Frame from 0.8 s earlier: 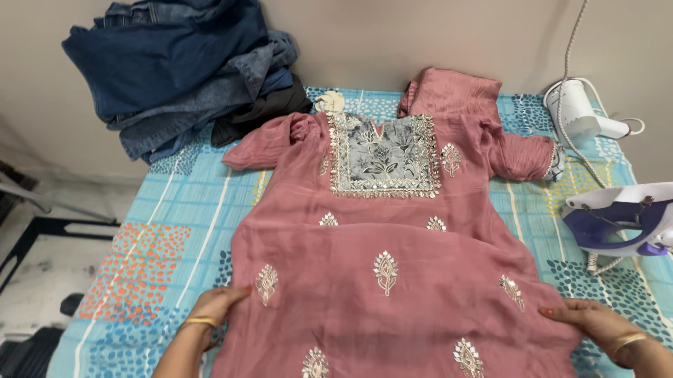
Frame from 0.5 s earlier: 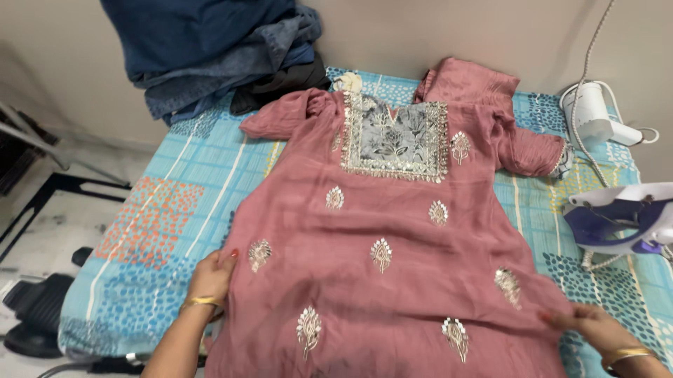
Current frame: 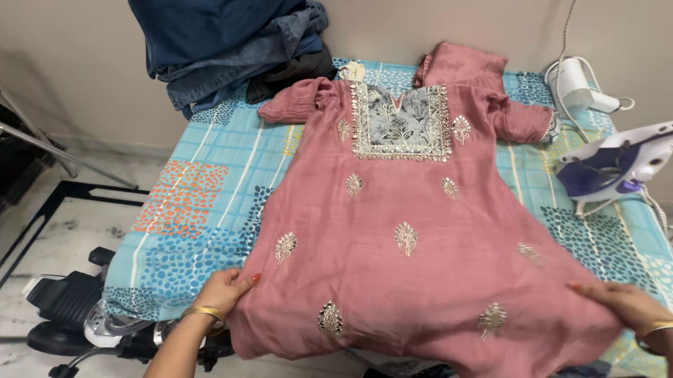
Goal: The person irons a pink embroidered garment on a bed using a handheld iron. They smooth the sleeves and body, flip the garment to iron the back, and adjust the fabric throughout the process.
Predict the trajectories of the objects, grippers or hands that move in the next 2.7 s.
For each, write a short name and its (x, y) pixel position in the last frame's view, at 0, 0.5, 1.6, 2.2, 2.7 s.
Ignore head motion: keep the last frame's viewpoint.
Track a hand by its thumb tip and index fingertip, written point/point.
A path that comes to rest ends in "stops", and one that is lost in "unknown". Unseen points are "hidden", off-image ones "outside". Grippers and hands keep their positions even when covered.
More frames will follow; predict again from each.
pink embroidered tunic: (404, 210) (401, 224) stops
left hand: (255, 279)/(254, 280) (258, 275)/(257, 282) (264, 213)/(253, 214) (366, 219)/(354, 198) (394, 222)/(380, 195)
right hand: (585, 289)/(574, 290) (572, 324)/(569, 328) (533, 210)/(531, 212) (467, 236)/(474, 212) (581, 211)/(608, 218)

